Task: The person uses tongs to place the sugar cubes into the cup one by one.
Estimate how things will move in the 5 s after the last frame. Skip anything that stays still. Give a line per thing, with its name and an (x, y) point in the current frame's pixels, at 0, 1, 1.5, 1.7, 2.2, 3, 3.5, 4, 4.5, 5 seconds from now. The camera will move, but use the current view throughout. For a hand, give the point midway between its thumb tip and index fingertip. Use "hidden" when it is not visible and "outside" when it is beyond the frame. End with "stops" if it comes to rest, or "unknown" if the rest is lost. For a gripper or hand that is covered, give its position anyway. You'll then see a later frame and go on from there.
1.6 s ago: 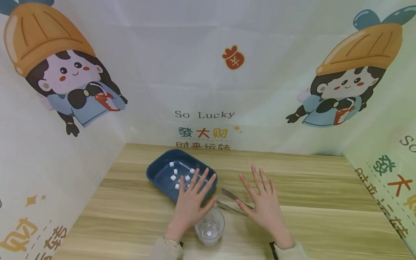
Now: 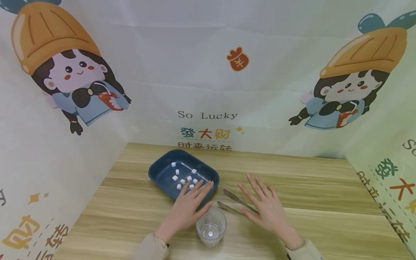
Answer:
metal tongs: (242, 207) (242, 207) (242, 207) (242, 207) (242, 206) (241, 206) (244, 204) (249, 202) (252, 198) (254, 193)
left hand: (208, 188) (205, 203) (206, 213) (208, 216) stops
right hand: (233, 192) (241, 196) (236, 200) (234, 201) (233, 201) (232, 201) (236, 198) (242, 196) (245, 194) (247, 190)

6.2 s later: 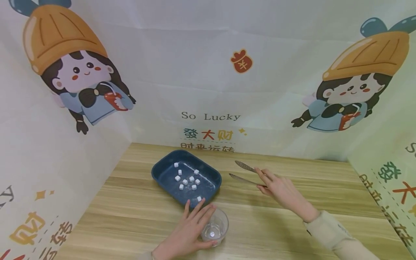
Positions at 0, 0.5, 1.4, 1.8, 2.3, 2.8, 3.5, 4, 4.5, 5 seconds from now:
metal tongs: (255, 177) (247, 173) (228, 171) (221, 176) (215, 181) (211, 185) stops
right hand: (246, 173) (239, 170) (221, 168) (215, 173) (209, 179) (206, 181) stops

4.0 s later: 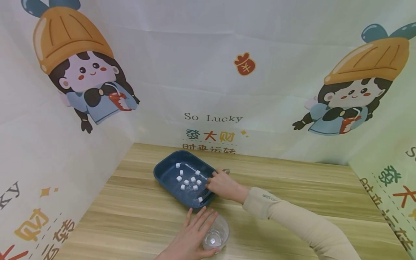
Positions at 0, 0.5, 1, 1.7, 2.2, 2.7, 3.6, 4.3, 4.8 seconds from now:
metal tongs: (210, 188) (210, 189) (210, 186) (214, 176) (220, 166) (225, 162) (243, 159) (262, 162) (274, 171)
white sugar cube: (200, 199) (201, 199) (199, 196) (199, 182) (200, 169) (203, 161) (221, 150) (244, 147) (252, 155)
right hand: (205, 183) (206, 183) (206, 181) (209, 171) (213, 163) (217, 159) (235, 157) (257, 163) (269, 170)

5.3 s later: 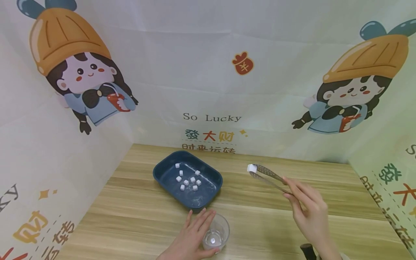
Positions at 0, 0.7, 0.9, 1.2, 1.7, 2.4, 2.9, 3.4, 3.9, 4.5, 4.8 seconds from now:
metal tongs: (278, 183) (276, 196) (274, 199) (271, 203) (263, 211) (251, 226) (249, 227) (248, 225) stops
white sugar cube: (252, 168) (245, 185) (241, 189) (235, 196) (227, 208) (219, 228) (220, 230) (220, 230) (220, 229) (210, 235) (210, 235)
right hand: (274, 182) (273, 194) (270, 196) (265, 200) (256, 205) (245, 219) (243, 219) (241, 218) stops

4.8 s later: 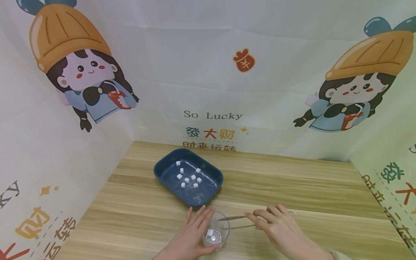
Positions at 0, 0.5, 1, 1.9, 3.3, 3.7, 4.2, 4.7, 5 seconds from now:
metal tongs: (249, 220) (250, 220) (254, 219) (258, 211) (256, 191) (252, 185) (249, 179) (245, 172) (243, 168)
right hand: (242, 214) (243, 213) (247, 211) (251, 204) (246, 185) (244, 181) (240, 175) (236, 167) (234, 163)

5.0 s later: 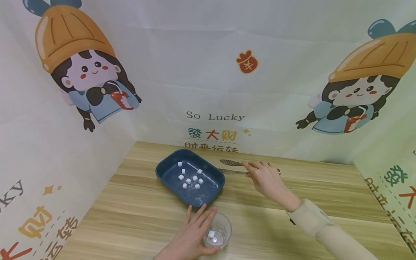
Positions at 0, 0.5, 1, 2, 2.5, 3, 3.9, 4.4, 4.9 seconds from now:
metal tongs: (245, 169) (242, 166) (238, 162) (227, 165) (224, 167) (222, 170) (220, 176) (219, 179) (218, 180)
right hand: (236, 164) (233, 162) (229, 159) (219, 163) (216, 165) (214, 168) (212, 173) (213, 178) (213, 179)

